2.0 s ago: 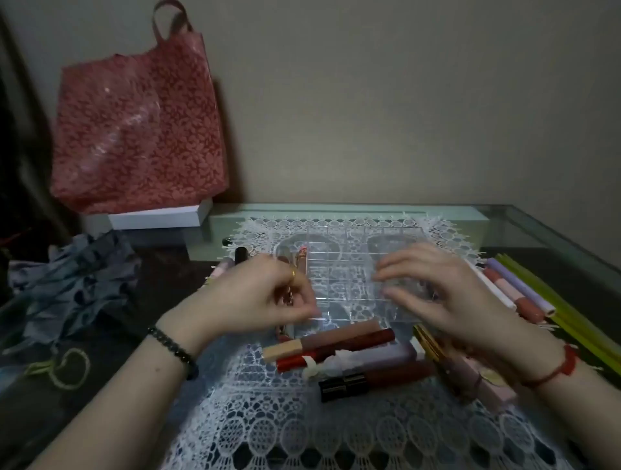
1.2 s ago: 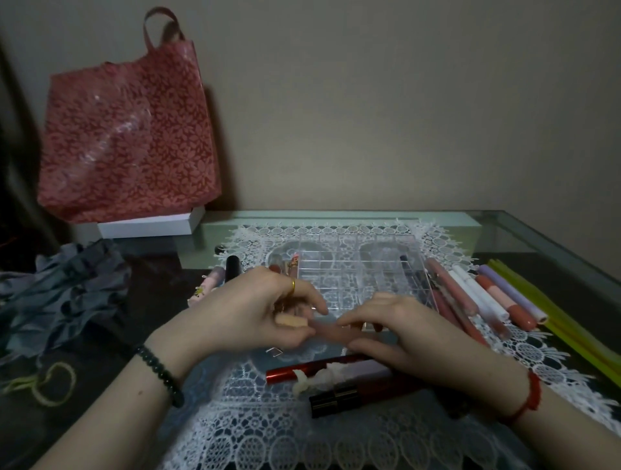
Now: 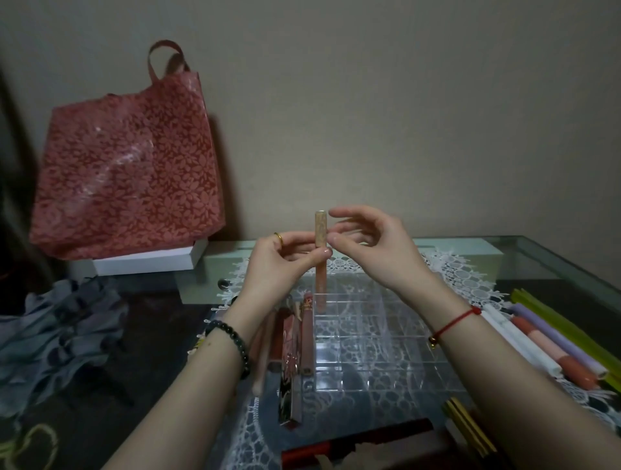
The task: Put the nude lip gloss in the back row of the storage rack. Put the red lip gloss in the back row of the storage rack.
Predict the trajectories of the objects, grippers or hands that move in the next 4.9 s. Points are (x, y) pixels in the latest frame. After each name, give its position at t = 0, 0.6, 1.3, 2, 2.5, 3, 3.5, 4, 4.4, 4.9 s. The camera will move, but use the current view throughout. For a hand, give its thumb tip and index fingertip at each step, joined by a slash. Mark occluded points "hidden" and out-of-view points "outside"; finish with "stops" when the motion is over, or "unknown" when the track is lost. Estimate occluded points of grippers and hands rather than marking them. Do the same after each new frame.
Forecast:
red lip gloss: (357, 443) (357, 443) (357, 443) (357, 443) (350, 448) (350, 435) (364, 343) (361, 228) (355, 245) (346, 261)
left hand: (332, 253)/(326, 238) (329, 275)/(329, 255) (327, 273)/(328, 252) (338, 384)/(340, 354) outside/(334, 439) (318, 442)/(339, 418) (328, 340)/(318, 292) (335, 246)/(301, 210) (353, 273)/(327, 231) (352, 282)/(339, 250)
right hand: (326, 237)/(326, 213) (321, 241)/(322, 225) (320, 248)/(321, 225) (355, 375)/(339, 324) outside/(331, 425) outside/(330, 425) (357, 357)/(346, 337) (353, 231)/(361, 219) (348, 249)/(352, 232) (342, 250)/(345, 238)

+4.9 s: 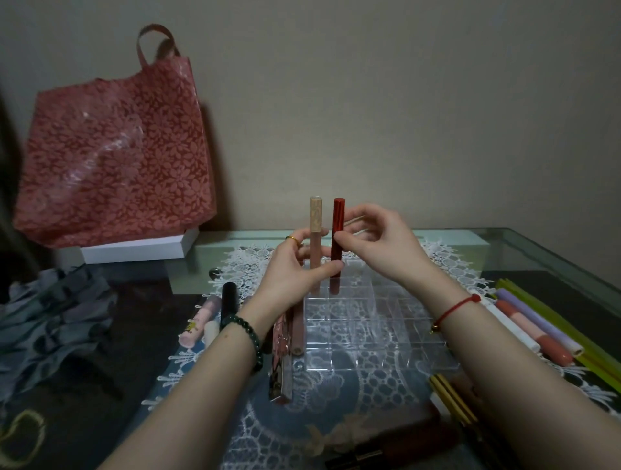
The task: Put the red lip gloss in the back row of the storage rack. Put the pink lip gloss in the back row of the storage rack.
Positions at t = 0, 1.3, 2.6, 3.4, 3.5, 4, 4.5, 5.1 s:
pink lip gloss with charm: (298, 326) (298, 326) (298, 326) (291, 313) (279, 307) (274, 259) (376, 265) (387, 213)
pale pink tube with gold emblem: (199, 322) (199, 322) (199, 322) (188, 323) (181, 325) (82, 319) stops
left hand: (343, 265)/(331, 234) (329, 268)/(312, 223) (305, 329)/(303, 275) (293, 330)/(307, 306) (284, 314)/(306, 298) (265, 272)/(266, 252) (350, 343)/(362, 314) (364, 269)/(363, 249)
right hand: (334, 233)/(336, 221) (333, 238)/(336, 222) (380, 293)/(376, 258) (383, 296)/(375, 268) (382, 296)/(373, 269) (348, 299)/(338, 279) (365, 278)/(354, 263) (368, 224)/(368, 206)

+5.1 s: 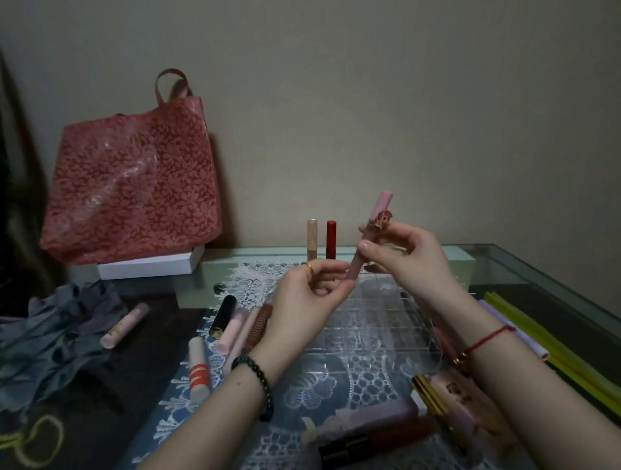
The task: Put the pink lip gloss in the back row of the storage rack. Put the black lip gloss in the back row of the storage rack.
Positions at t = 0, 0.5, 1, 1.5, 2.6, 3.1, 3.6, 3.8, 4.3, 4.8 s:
pink lip gloss with charm: (369, 235) (354, 244) (351, 257) (351, 258) (347, 262) stops
black lip gloss: hidden hidden hidden hidden (411, 309) (411, 309) (411, 309) (415, 311) (427, 315) (425, 309)
left hand: (353, 283)/(352, 265) (359, 287)/(355, 252) (357, 290)/(352, 254) (354, 288)/(347, 258) (311, 311)/(301, 275) (309, 321)/(304, 288) (308, 316)/(305, 286) (303, 318)/(306, 284) stops
right hand: (355, 244)/(355, 228) (345, 246)/(350, 230) (343, 257)/(346, 247) (342, 258)/(346, 246) (437, 306)/(441, 291) (421, 305)/(420, 305) (408, 300)/(430, 305) (410, 301)/(421, 299) (407, 303)/(425, 307) (411, 294)/(417, 303)

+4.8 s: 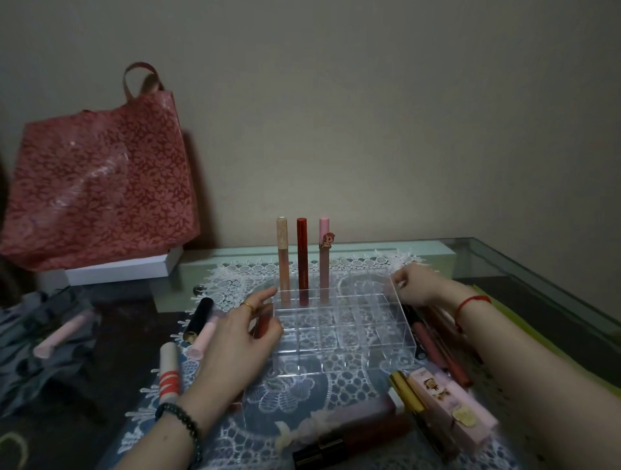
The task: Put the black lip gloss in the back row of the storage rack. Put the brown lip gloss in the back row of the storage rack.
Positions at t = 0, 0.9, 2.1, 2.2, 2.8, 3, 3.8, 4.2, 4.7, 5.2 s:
black lip gloss: (405, 305) (411, 260) (345, 260) stops
brown lip gloss with frosted cap: (233, 333) (233, 333) (233, 333) (233, 333) (233, 333) (233, 333) (233, 333) (233, 333) (231, 320) (238, 319)
left hand: (279, 321)/(280, 286) (280, 319)/(280, 287) (306, 334)/(279, 278) (307, 334)/(279, 278) (306, 334)/(279, 278) (307, 335)/(279, 278) (293, 316)/(277, 275) (219, 294)/(212, 271) (246, 320)/(250, 296) (243, 316)/(239, 303)
right hand: (391, 291)/(397, 299) (408, 235)/(411, 219) (340, 243)/(342, 224) (341, 245)/(341, 227) (338, 254)/(338, 237) (338, 254)/(338, 238) (339, 257)/(347, 227) (373, 232)/(392, 207) (356, 284)/(359, 259) (350, 299)/(347, 273)

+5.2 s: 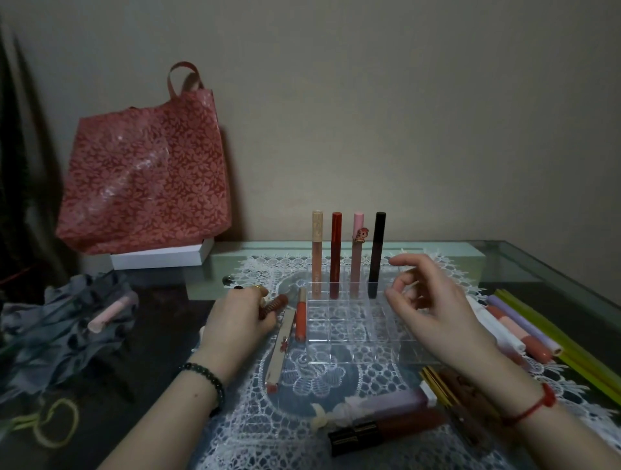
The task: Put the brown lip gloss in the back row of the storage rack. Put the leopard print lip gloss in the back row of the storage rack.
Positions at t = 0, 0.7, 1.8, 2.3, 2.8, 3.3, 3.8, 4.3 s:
brown lip gloss with frosted cap: (272, 306) (330, 258) (402, 247) (395, 256) stops
leopard print lip gloss: (279, 347) (279, 347) (279, 347) (279, 347) (279, 347) (282, 351) (285, 290) (359, 288)
left hand: (276, 304)/(272, 291) (323, 282)/(327, 261) (345, 332)/(307, 276) (347, 337)/(307, 270) (293, 284)/(288, 271) (304, 311)/(290, 297) (290, 282)/(278, 255) (347, 288)/(336, 258)
right hand: (384, 292)/(384, 265) (358, 304)/(357, 267) (392, 250)/(392, 238) (390, 260)/(386, 247) (397, 255)/(404, 234) (429, 270)/(429, 249) (433, 271)/(427, 249) (353, 324)/(354, 281)

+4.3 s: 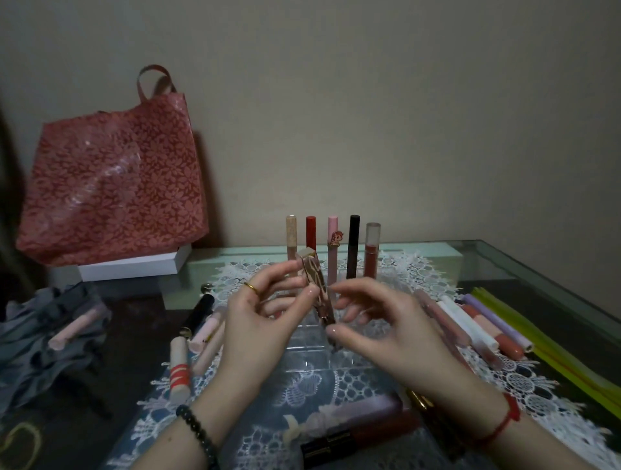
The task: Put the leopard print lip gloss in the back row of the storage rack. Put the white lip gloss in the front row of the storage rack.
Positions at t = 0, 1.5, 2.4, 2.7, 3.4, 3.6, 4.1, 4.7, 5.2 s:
leopard print lip gloss: (319, 296) (393, 255) stops
white lip gloss: (469, 334) (469, 334) (469, 334) (469, 334) (481, 327) (477, 327) (461, 288) (298, 256) (287, 279)
left hand: (318, 293)/(307, 264) (322, 355)/(283, 273) (319, 348)/(285, 273) (320, 348)/(288, 270) (325, 349)/(288, 268) (324, 350)/(288, 269) (324, 352)/(288, 271) (326, 343)/(278, 271) (325, 347)/(286, 281)
right hand: (326, 330)/(325, 287) (381, 263)/(390, 260) (434, 236)/(438, 222) (455, 290)/(458, 281) (452, 321)/(469, 337) (451, 324)/(462, 334) (445, 276)/(448, 277) (302, 247)/(305, 243) (293, 269)/(294, 264)

